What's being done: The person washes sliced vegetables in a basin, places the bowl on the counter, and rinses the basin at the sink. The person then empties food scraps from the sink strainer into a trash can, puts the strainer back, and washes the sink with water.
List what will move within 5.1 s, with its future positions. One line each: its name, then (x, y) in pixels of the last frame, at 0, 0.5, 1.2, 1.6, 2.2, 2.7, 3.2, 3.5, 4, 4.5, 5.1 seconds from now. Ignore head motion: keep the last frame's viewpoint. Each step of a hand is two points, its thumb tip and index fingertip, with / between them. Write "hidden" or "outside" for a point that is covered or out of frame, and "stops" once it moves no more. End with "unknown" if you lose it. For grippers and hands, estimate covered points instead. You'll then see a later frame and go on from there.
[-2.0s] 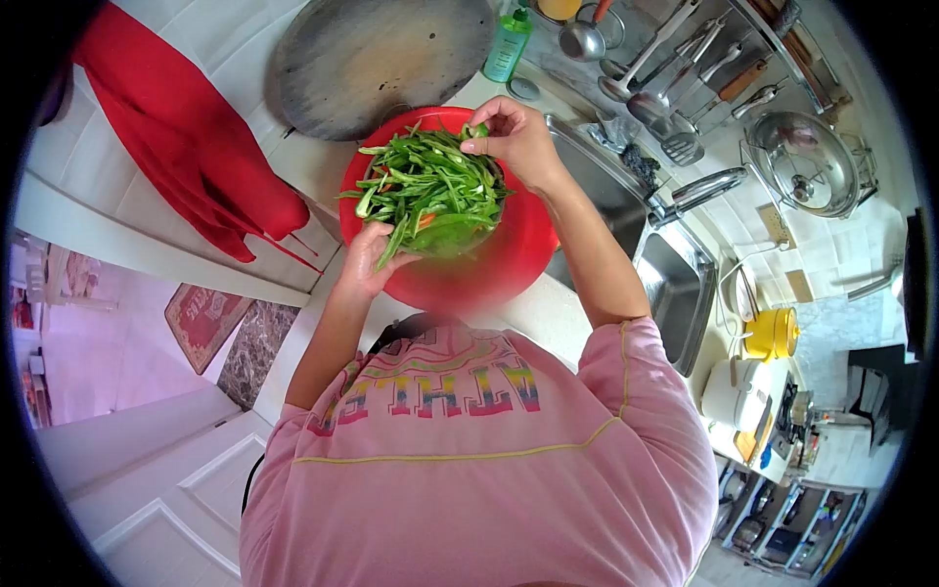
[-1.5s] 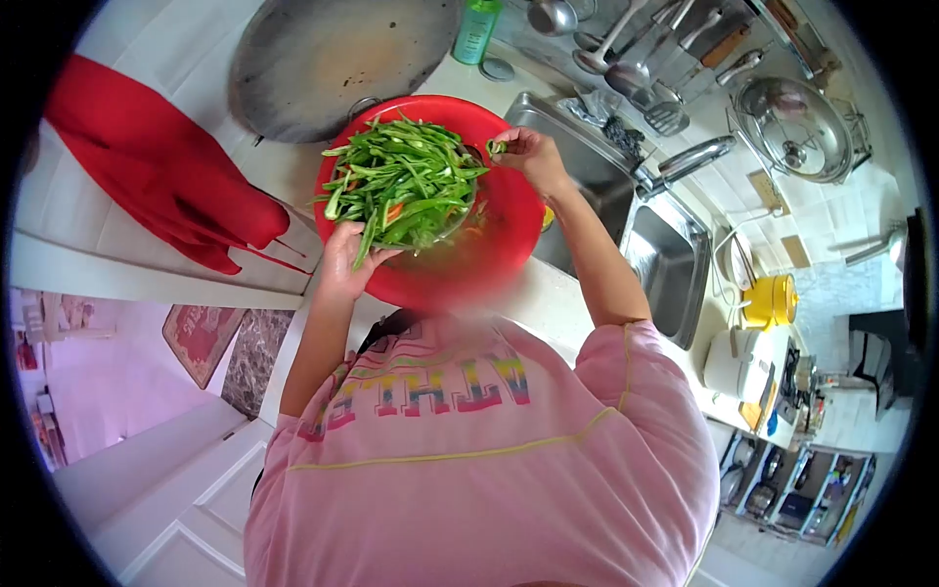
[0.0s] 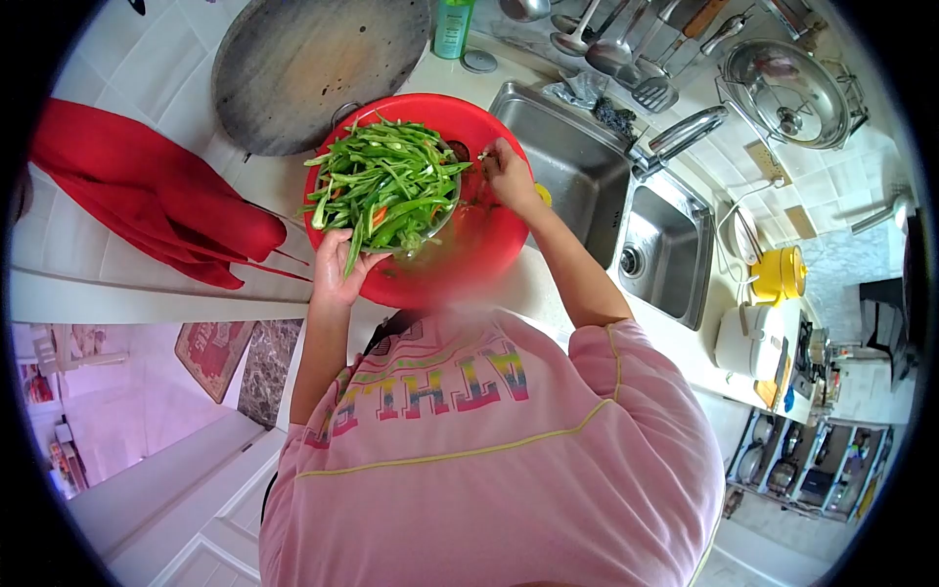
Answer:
metal bowl of sliced green peppers: (388, 187) (388, 187) (391, 193) (380, 210) (430, 234) (436, 220) (432, 194) (424, 184) (418, 168) (372, 119) (373, 125)
small bunch of pepper scraps: (486, 158) (517, 138) (538, 175) (585, 291) (505, 564) (495, 505) (495, 505) hidden hidden hidden hidden
right hand: (486, 160)/(487, 156) (520, 136)/(514, 136) (539, 170)/(532, 166) (593, 299)/(588, 292) (506, 564)/(509, 560) (506, 550)/(511, 551) (527, 498)/(530, 498) (568, 427)/(571, 425) (532, 209)/(530, 206) (465, 117)/(462, 113) (472, 104)/(438, 136)

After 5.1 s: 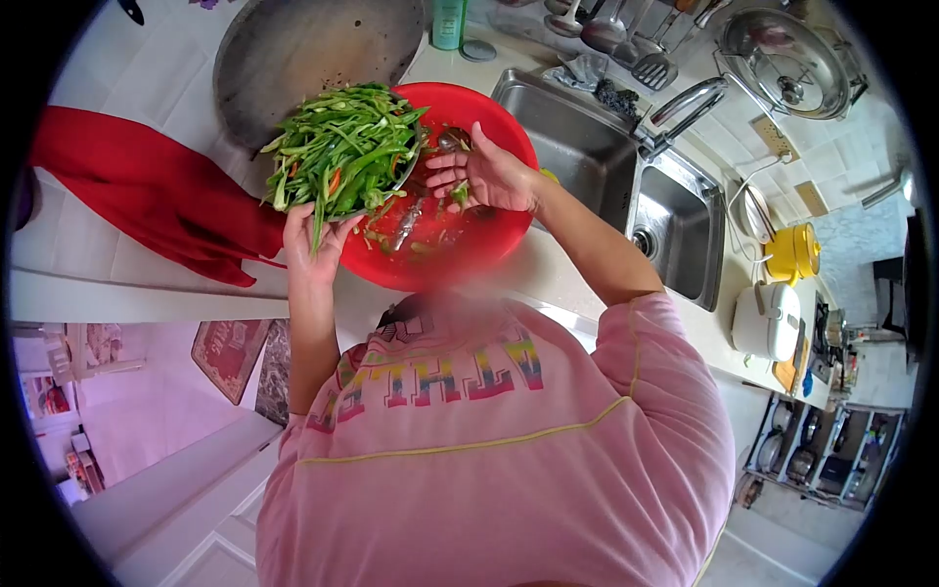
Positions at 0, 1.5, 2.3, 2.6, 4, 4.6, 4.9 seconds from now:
metal bowl of sliced green peppers: (345, 151) (369, 145) (362, 138) (365, 120) (376, 130) (380, 141) (383, 144)
handful of green pepper slices: (461, 192) hidden hidden (432, 193) (466, 176) (485, 151) (441, 79)
left hand: (310, 205)/(323, 181) (329, 189)/(347, 169) (325, 178)/(341, 157) (320, 164)/(340, 143) (336, 172)/(357, 155) (344, 178)/(362, 164) (349, 178)/(367, 169)
right hand: (474, 123)/(430, 169) (458, 208)/(470, 195) (456, 262)/(439, 248) (422, 215)/(429, 200) (454, 186)/(451, 171) (481, 167)/(481, 150) (440, 93)/(442, 77)

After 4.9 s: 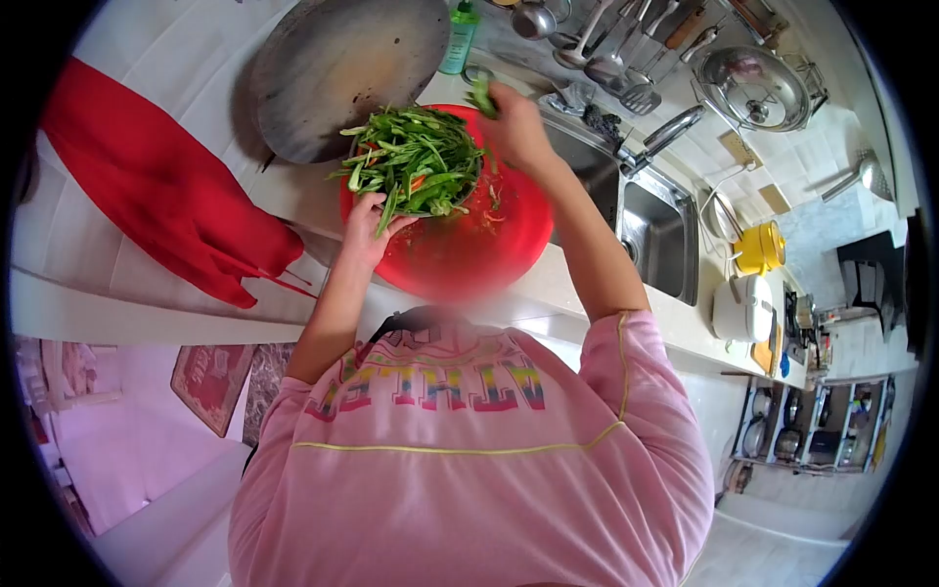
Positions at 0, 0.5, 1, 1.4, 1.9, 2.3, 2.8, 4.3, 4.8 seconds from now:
metal bowl of sliced green peppers: (414, 160) (410, 167) (414, 156) (415, 146) (410, 144) (408, 142) (414, 145) (416, 141) (439, 145)
handful of green pepper slices: (483, 100) (403, 120) hidden hidden hidden hidden hidden hidden hidden
handful of green pepper slices: hidden hidden hidden (452, 221) (454, 213) (517, 158) (517, 147) hidden hidden
left hand: (382, 195)/(396, 185) (381, 193)/(394, 184) (377, 194)/(391, 179) (378, 186)/(390, 168) (375, 185)/(387, 168) (374, 183)/(387, 168) (378, 183)/(389, 169) (383, 185)/(394, 168) (414, 192)/(419, 174)
right hand: (483, 113)/(483, 98) (401, 133)/(399, 100) (514, 127)/(511, 120) (452, 211)/(454, 186) (462, 230)/(445, 210) (503, 179)/(501, 171) (505, 162)/(506, 156) (513, 140)/(516, 117) (491, 181)/(483, 148)

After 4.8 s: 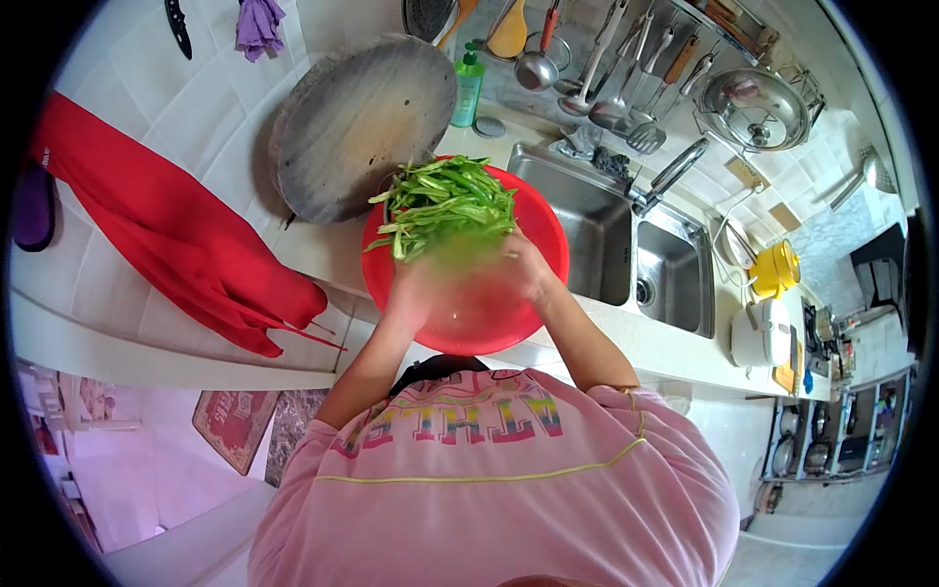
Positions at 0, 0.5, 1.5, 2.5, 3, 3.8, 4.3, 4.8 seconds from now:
metal bowl of sliced green peppers: (448, 214) (501, 216) (428, 241) (383, 230) (378, 228) (395, 229) (407, 225) (409, 225)
handful of green pepper slices: hidden hidden hidden (471, 260) (451, 241) (486, 248) (502, 237) (468, 228)
left hand: (427, 262)/(432, 241) (406, 208)/(439, 214) (378, 266)/(386, 248) (341, 271)/(347, 252) (336, 271)/(339, 252) (348, 267)/(360, 250) (366, 268)/(377, 249) (374, 263)/(381, 246)
right hand: (499, 247)/(490, 213) (559, 223)/(536, 216) (509, 195)/(510, 206) (487, 262)/(481, 243) (443, 257)/(441, 226) (491, 253)/(485, 238) (508, 250)/(509, 248) (467, 238)/(474, 227)

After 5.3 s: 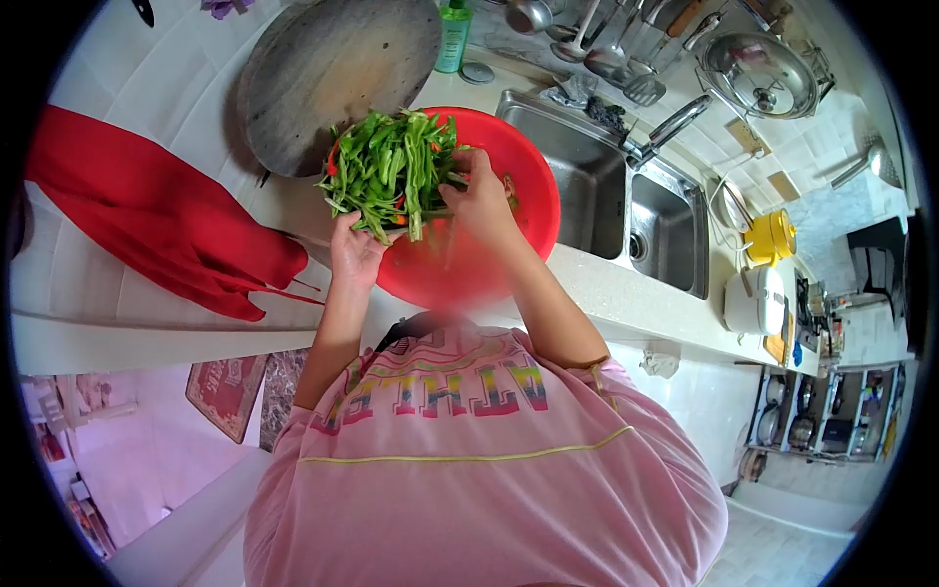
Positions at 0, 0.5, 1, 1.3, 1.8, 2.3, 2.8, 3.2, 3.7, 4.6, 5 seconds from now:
metal bowl of sliced green peppers: (389, 172) (394, 174) (397, 171) (399, 169) (400, 171) (403, 169) (400, 148) (400, 145) (405, 149) stops
left hand: (355, 212)/(365, 193) (358, 210)/(367, 194) (361, 208)/(370, 191) (358, 207)/(369, 192) (359, 209)/(367, 191) (360, 208)/(364, 191) (358, 183)/(365, 167) (361, 179)/(368, 164) (362, 178)/(367, 165) (367, 178)/(374, 166) (369, 182)/(375, 169)
right hand: (441, 189)/(456, 159) (462, 177)/(463, 161) (462, 164)/(464, 154) (490, 143)/(492, 140) (465, 212)/(470, 201) (498, 192)/(500, 184) (482, 232)/(490, 224) (470, 163)/(467, 156) (434, 219)/(415, 199) (450, 261)/(444, 251) (451, 282)/(444, 278)

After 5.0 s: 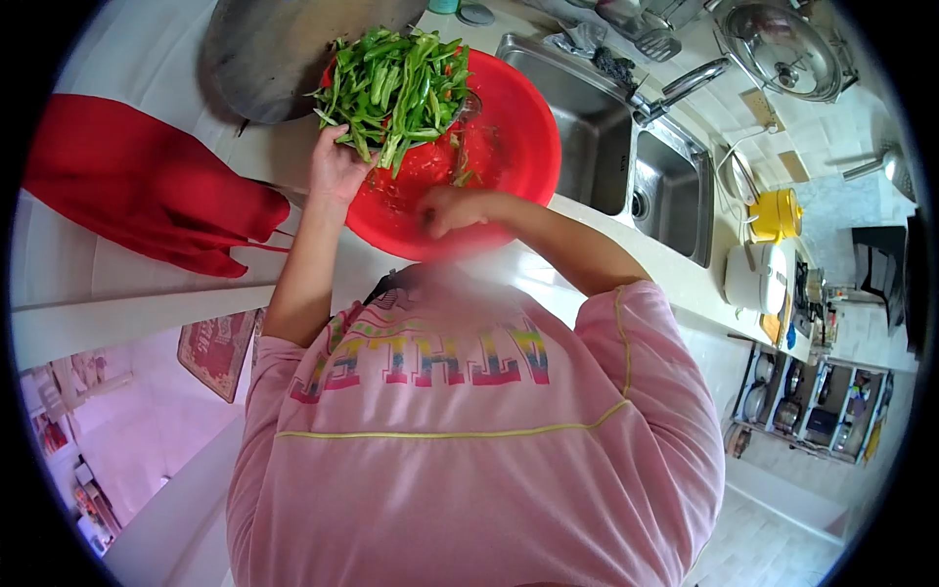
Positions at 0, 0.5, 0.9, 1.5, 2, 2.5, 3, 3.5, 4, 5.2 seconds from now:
few small green pepper bits: (430, 219) (480, 170) (497, 156) (394, 33) (415, 41) hidden hidden hidden hidden hidden
right hand: (436, 235)/(428, 230) (481, 186)/(474, 174) (501, 163)/(493, 153) (409, 34)/(397, 25) (424, 45)/(414, 34) (515, 80)/(520, 78) (483, 151)/(484, 142) (484, 222)/(480, 220) (499, 151)/(497, 142) (438, 2)/outside

